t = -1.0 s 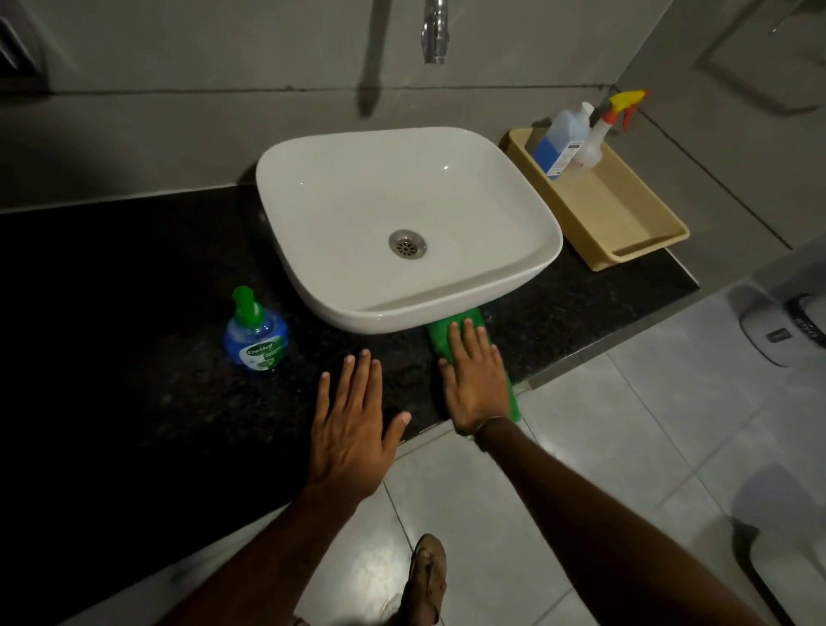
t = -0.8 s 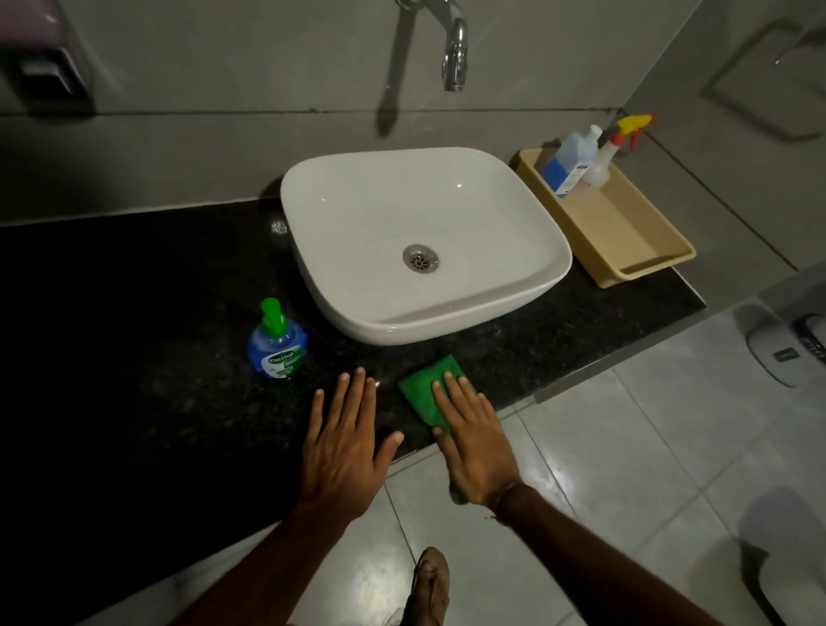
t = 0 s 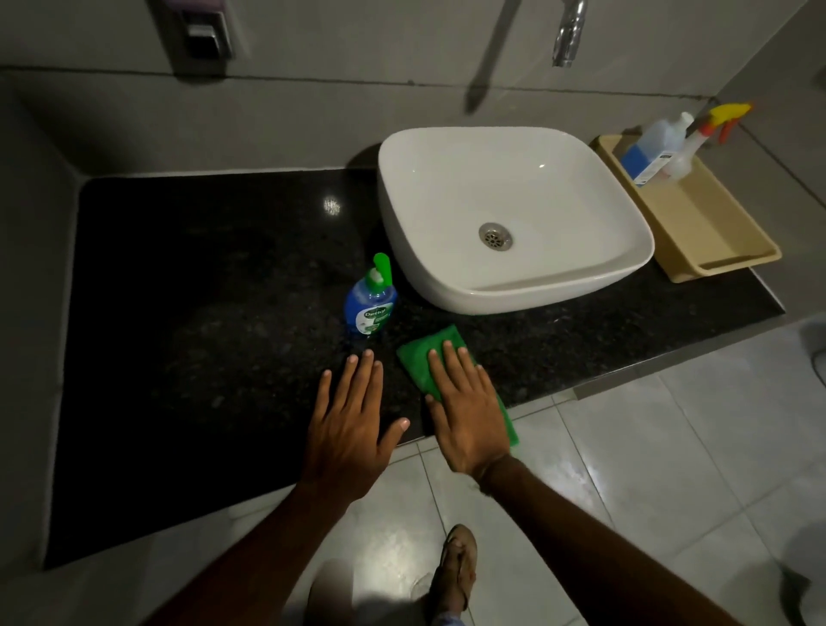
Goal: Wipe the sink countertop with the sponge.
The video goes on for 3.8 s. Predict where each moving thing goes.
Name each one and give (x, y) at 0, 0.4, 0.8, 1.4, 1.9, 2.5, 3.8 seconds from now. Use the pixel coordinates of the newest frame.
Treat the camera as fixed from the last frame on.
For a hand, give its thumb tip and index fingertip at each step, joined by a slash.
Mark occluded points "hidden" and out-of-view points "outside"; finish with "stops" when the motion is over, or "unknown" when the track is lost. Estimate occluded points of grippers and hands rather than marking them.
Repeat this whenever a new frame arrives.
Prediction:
green sponge cloth: (454, 382) (426, 380) (409, 389) (476, 393) (572, 340) (620, 332) (729, 215)
left hand: (400, 414)/(371, 366) (374, 422)/(347, 374) (362, 424)/(335, 377) (414, 418)/(391, 370) (503, 391)/(483, 346) (577, 352)/(560, 316) (727, 219)/(697, 196)
right hand: (434, 397)/(437, 351) (403, 395)/(408, 347) (387, 406)/(393, 356) (467, 408)/(469, 363) (552, 342)/(561, 312) (607, 340)/(613, 307) (720, 210)/(725, 189)

